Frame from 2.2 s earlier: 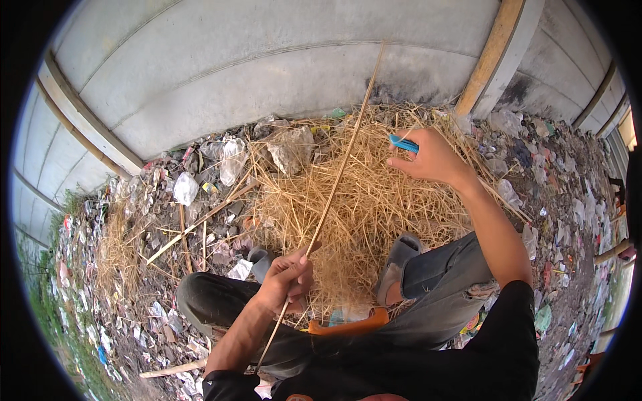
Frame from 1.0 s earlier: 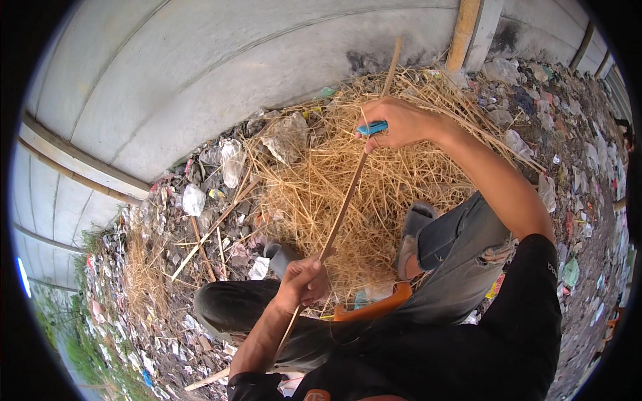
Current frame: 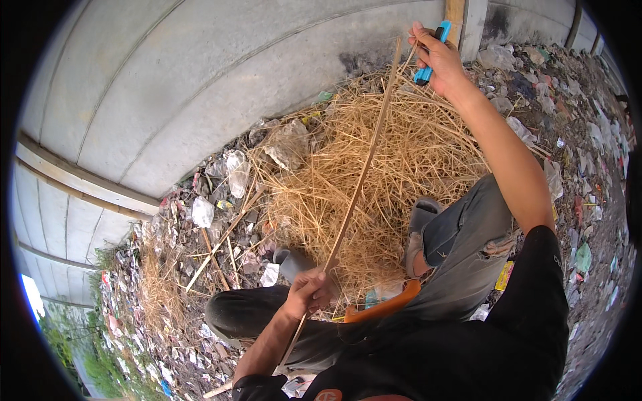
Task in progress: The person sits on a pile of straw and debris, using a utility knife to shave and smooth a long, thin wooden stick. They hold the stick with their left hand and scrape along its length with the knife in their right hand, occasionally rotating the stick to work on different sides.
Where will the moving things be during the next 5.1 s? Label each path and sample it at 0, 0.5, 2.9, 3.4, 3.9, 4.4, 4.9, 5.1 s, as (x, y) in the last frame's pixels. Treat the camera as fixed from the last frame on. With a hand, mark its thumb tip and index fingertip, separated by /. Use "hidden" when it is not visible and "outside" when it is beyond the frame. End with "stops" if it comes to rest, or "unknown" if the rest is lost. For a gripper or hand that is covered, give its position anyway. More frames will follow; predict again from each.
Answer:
long thin wooden stick: (352, 206) (365, 208) (350, 205) (349, 201) (342, 204) (335, 192) (318, 195) (319, 192)
blue utility knife: (431, 53) (523, 55) (362, 116) (360, 114) (353, 124) (354, 139) (331, 157) (326, 146)
left hand: (322, 273)/(337, 262) (320, 287)/(334, 271) unknown
right hand: (414, 26)/(409, 36) (493, 39)/(497, 46) (338, 128)/(350, 143) (338, 130)/(354, 145) (329, 138)/(338, 143) (331, 155)/(349, 157) (342, 162)/(342, 158) (336, 141)/(343, 144)

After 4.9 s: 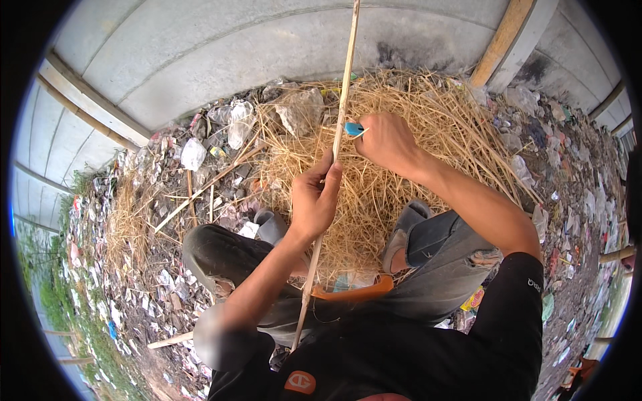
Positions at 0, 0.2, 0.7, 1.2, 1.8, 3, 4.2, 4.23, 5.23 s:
long thin wooden stick: (334, 162) (335, 160) (349, 172) (386, 212) (328, 168) (323, 171) (355, 197) (356, 197) (344, 202)
blue utility knife: (354, 130) (352, 119) (387, 62) (493, 78) (406, 107) (340, 131) (420, 57) (419, 56) (417, 66)
left hand: (337, 164)/(338, 149) (340, 158)/(346, 156) (349, 181)/(356, 168) (348, 260)/(359, 242) (329, 181)/(331, 163) (328, 188)/(328, 172) (338, 254)/(339, 225) (338, 256)/(339, 226) (317, 260)/(327, 260)
right hand: (364, 139)/(365, 135) (364, 117)/(368, 122) (397, 71)/(398, 79) (493, 86)/(496, 88) (409, 119)/(415, 125) (359, 137)/(364, 141) (432, 62)/(431, 67) (430, 63)/(430, 67) (400, 73)/(407, 56)

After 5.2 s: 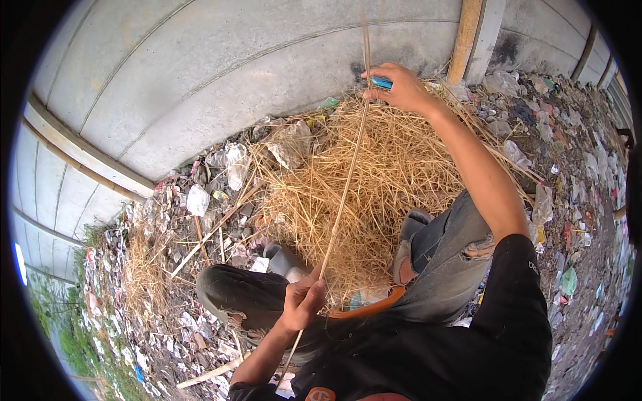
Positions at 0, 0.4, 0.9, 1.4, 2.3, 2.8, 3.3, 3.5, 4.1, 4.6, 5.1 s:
long thin wooden stick: (336, 226) (337, 235) (316, 221) (324, 214) (342, 230) (332, 234) (337, 241) (336, 242) (324, 230) (316, 250) (300, 216)
blue utility knife: (381, 82) (421, 63) (345, 146) (334, 152) (369, 83) (380, 79) (377, 82) (381, 75) (357, 104) (419, 66) (379, 154)
left hand: (319, 283)/(330, 282) (324, 288)/(329, 272) (323, 260)/(315, 241) (333, 249)/(322, 236) (336, 292)/(339, 269) (329, 291)/(328, 270) (332, 298)/(325, 279) (330, 299)/(322, 279) (327, 283)/(315, 260) (325, 316)/(316, 294) (312, 262)/(305, 242)
right hand: (366, 93)/(370, 75) (400, 59)/(405, 71) (363, 152)/(368, 154) (347, 145)/(354, 153) (370, 97)/(374, 99) (362, 90)/(366, 72) (363, 89)/(366, 89) (368, 81)/(373, 84) (366, 120)/(374, 122) (418, 79)/(426, 83) (396, 160)/(404, 158)

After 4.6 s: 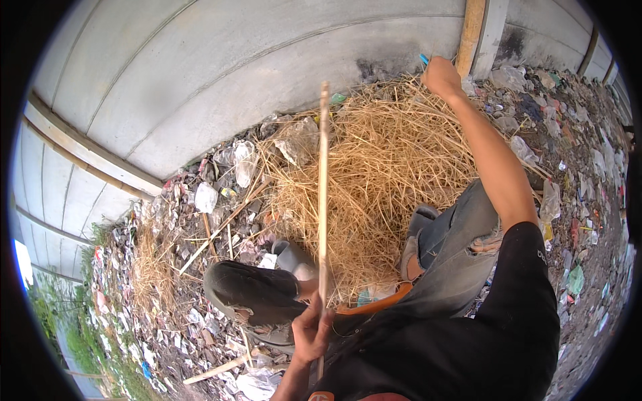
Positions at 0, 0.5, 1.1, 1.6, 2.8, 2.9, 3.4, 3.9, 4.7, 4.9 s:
long thin wooden stick: (323, 246) (306, 211) (314, 206) (312, 212) (319, 221) (317, 220) (360, 239) (333, 233) (317, 230) (319, 232)
blue utility knife: (424, 60) (386, 149) (327, 195) (322, 178) (330, 190) (327, 187) (379, 89) (395, 74) (325, 218) (325, 214)
left hand: (331, 312)/(322, 289) (318, 258)/(312, 238) (312, 248)/(329, 251) (321, 251)/(330, 263) (322, 260)/(332, 275) (322, 260)/(331, 276) (352, 289)/(359, 306) (323, 289)/(333, 311) (318, 248)/(317, 227) (321, 246)/(320, 228)
right hand: (424, 74)/(431, 77) (403, 155)/(411, 153) (338, 200)/(352, 198) (339, 167)/(347, 166) (348, 187)/(355, 188) (347, 181)/(352, 183) (386, 99)/(392, 103) (389, 91)/(397, 94) (343, 220)/(350, 217) (339, 210)/(345, 210)

